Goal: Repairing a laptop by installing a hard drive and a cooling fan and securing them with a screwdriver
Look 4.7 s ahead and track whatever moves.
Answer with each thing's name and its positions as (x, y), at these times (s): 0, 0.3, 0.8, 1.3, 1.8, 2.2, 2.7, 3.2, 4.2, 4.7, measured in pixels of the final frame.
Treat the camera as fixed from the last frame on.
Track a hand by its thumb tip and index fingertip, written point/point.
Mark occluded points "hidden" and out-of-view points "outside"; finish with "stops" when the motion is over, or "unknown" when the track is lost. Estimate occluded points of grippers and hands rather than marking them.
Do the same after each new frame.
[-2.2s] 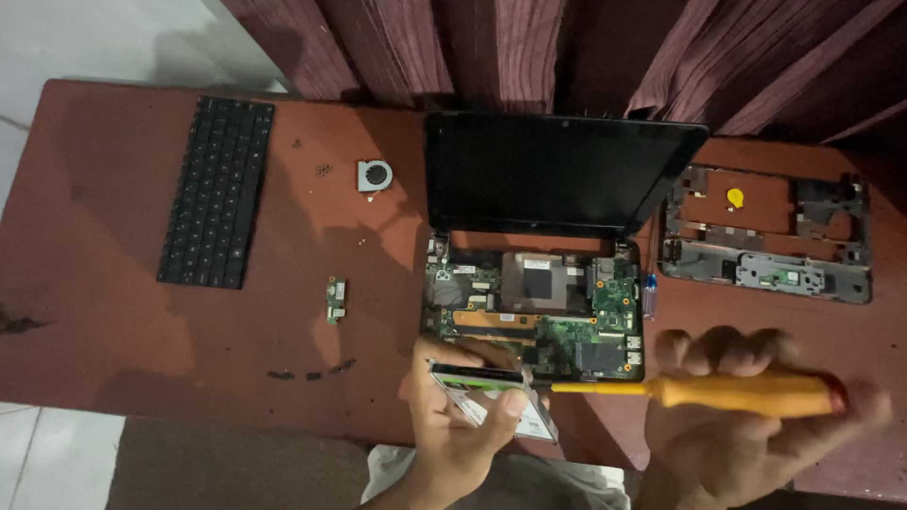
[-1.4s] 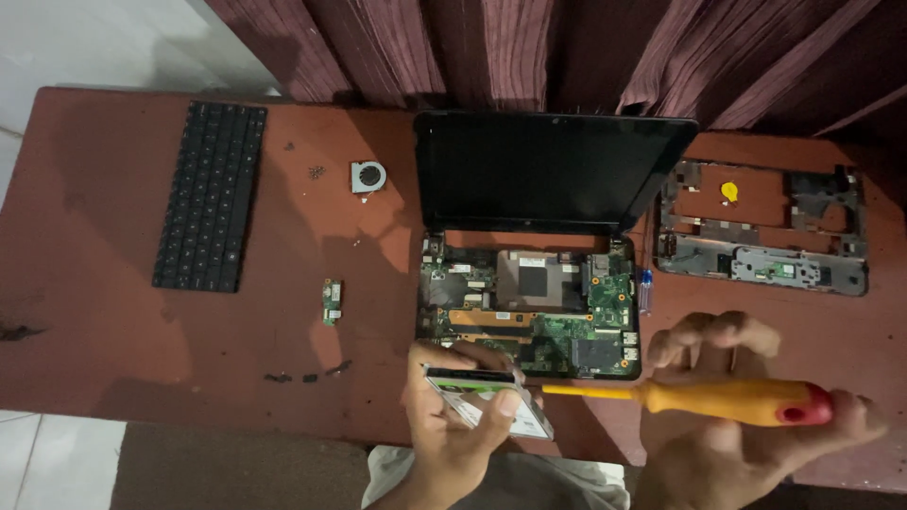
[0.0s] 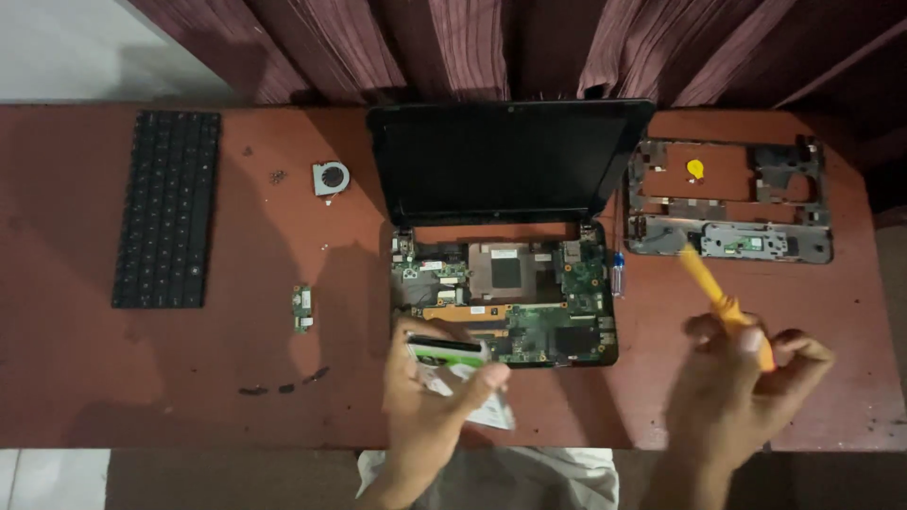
yellow screwdriver with red cap: (728, 309) (733, 338) (713, 304) stops
hard drive in silver caddy: (456, 374) (436, 346) (470, 321) (514, 338) (509, 302) (522, 269) (533, 267) (537, 269) (530, 282) (530, 282)
left hand: (492, 378)/(459, 343) (495, 346)/(437, 312) (485, 322)/(470, 247) (520, 382)/(525, 289) (530, 352)/(528, 269) (540, 299)/(548, 251) (552, 308)/(557, 254) (550, 322)/(566, 252) (456, 276)/(482, 266) (474, 274)/(492, 263)
right hand: (742, 326)/(783, 341) (722, 361)/(733, 383) (671, 360)/(698, 336) (549, 416)/(594, 291) (556, 331)/(590, 258) (607, 309)/(630, 290) (602, 313)/(621, 288) (603, 312)/(619, 291) stops

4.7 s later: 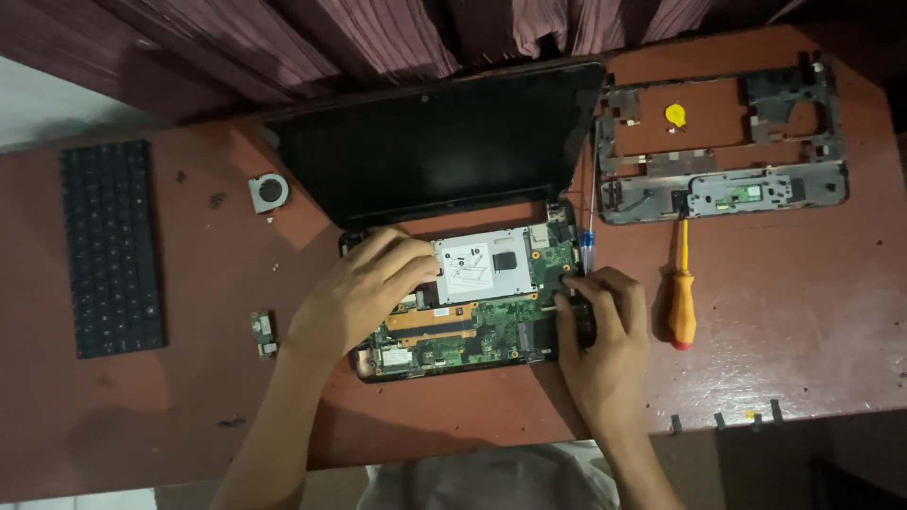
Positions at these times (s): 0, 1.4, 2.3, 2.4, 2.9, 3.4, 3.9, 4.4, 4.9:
yellow screwdriver with red cap: (682, 280) (453, 250) (445, 270) (447, 272) (440, 285) (384, 274) (376, 288) (387, 274) (409, 286)
left hand: (417, 278)/(432, 265) (414, 292)/(407, 291) (411, 288)/(406, 290) (409, 287)/(406, 288) (407, 286)/(407, 282) (423, 281)/(426, 266) (428, 293)/(428, 276) (424, 288)/(422, 284) (318, 260)/(308, 239)
right hand: (562, 303)/(572, 281) (461, 253)/(464, 224) (451, 279)/(460, 248) (453, 285)/(461, 251) (436, 294)/(449, 259) (412, 286)/(390, 242) (416, 296)/(424, 292) (434, 281)/(413, 282) (444, 290)/(456, 262)

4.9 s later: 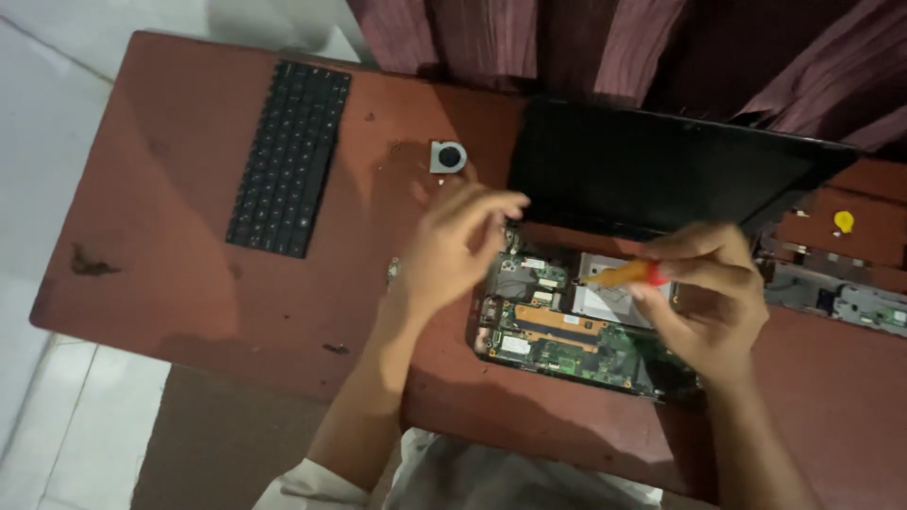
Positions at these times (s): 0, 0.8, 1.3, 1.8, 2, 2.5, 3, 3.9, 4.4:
yellow screwdriver with red cap: (624, 275) (612, 276) (605, 273) (622, 273) (611, 271) (606, 271) (679, 285) (800, 433) (809, 434)
small silver cooling fan: (448, 156) (448, 156) (448, 156) (448, 156) (448, 156) (448, 156) (448, 156) (438, 165) (392, 140)
left hand: (503, 220)/(522, 198) (462, 196)/(486, 182) (470, 199)/(499, 186) (473, 199)/(501, 189) (475, 198)/(503, 187) (422, 189)/(444, 176) (332, 212)/(332, 168) (424, 186)/(440, 133) (399, 172)/(382, 99)
right hand: (629, 290)/(671, 270) (614, 298)/(624, 269) (619, 288)/(608, 272) (617, 281)/(643, 269) (634, 278)/(619, 265) (609, 286)/(610, 257) (666, 295)/(714, 250) (791, 411)/(832, 381) (791, 411)/(823, 379)

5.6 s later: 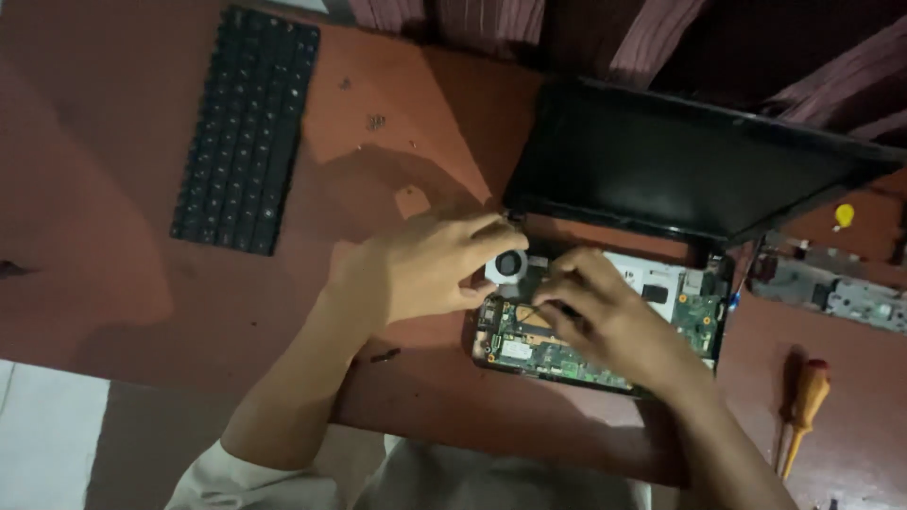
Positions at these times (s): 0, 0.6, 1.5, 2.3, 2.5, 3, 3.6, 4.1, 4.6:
yellow screwdriver with red cap: (801, 417) (801, 417) (801, 417) (801, 417) (801, 417) (806, 425) (871, 485) (825, 473) (801, 435)
tiny screw: hidden hidden hidden hidden hidden hidden (680, 395) (653, 410) (639, 384)
left hand: (480, 277)/(514, 237) (497, 290)/(535, 246) (486, 290)/(513, 275) (467, 228)/(471, 231) (378, 145)/(392, 128) (406, 153)/(418, 147) (641, 390)/(655, 370) (652, 411)/(657, 397) (641, 404)/(629, 349)
right hand: (543, 319)/(537, 298) (557, 317)/(545, 303) (560, 317)/(548, 300) (549, 318)/(545, 304) (547, 314)/(539, 292) (805, 374)/(807, 368) outside (897, 481)/(859, 452) (820, 446)/(830, 413)

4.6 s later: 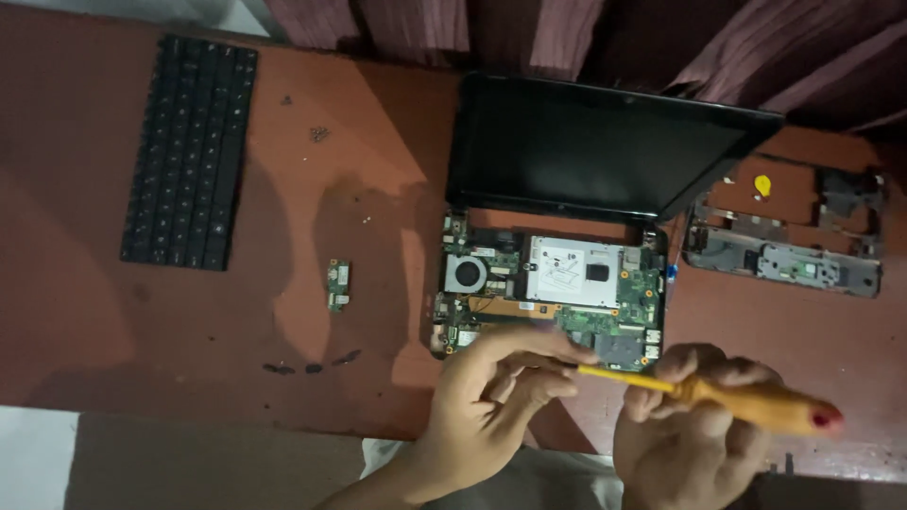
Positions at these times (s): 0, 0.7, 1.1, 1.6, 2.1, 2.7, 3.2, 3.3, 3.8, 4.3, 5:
yellow screwdriver with red cap: (709, 394) (487, 231) (481, 230) (464, 238) (450, 231) (424, 236) (415, 244) (426, 237) (417, 245) stops
tiny screw: (561, 366) (442, 250) (442, 252) (442, 253) hidden hidden hidden hidden hidden hidden hidden
left hand: (565, 384)/(544, 334) (474, 308)/(445, 266) (472, 306)/(442, 267) (469, 305)/(445, 269) (474, 306)/(448, 268) (470, 304)/(441, 267) (467, 306)/(440, 273) (466, 305)/(441, 268) (474, 307)/(445, 267) (481, 316)/(446, 269) (321, 215)/(338, 176)
right hand: (722, 402)/(728, 371) (492, 242)/(500, 220) (485, 244)/(492, 220) (463, 252)/(486, 218) (457, 241)/(489, 187) (452, 246)/(464, 224) (456, 250)/(458, 229) (445, 252)/(464, 228) (447, 257)/(437, 231) (445, 250)/(443, 223) (442, 252)/(439, 238)

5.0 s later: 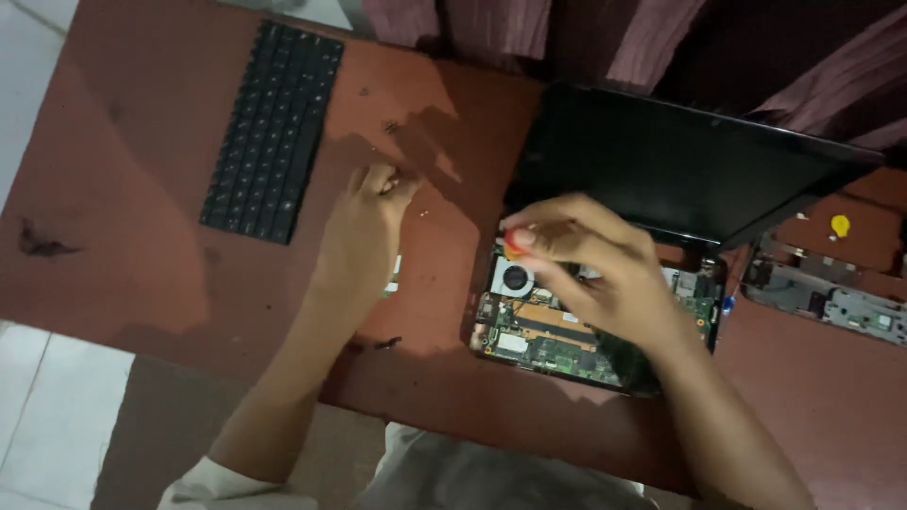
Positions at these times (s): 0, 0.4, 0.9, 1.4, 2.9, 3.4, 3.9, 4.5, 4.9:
yellow screwdriver with red cap: (514, 245) (528, 249) (523, 259) (523, 258) (515, 262) (522, 249) (711, 377) (730, 403) (705, 314)
tiny screw: hidden hidden hidden hidden hidden hidden (561, 365) (573, 391) (578, 321)
left hand: (397, 211)/(419, 177) (392, 212)/(406, 204) (495, 321)/(496, 301) (501, 320)/(504, 303) (501, 313)/(500, 296) (505, 320)/(504, 299) (545, 376)/(539, 361) (558, 401)/(554, 387) (542, 353)/(511, 288)
right hand: (520, 263)/(522, 249) (522, 268)/(533, 247) (520, 283)/(524, 259) (525, 280)/(534, 252) (513, 285)/(513, 256) (507, 270)/(531, 237) (736, 393)/(784, 350) (754, 412)/(814, 372) (736, 294)/(762, 276)

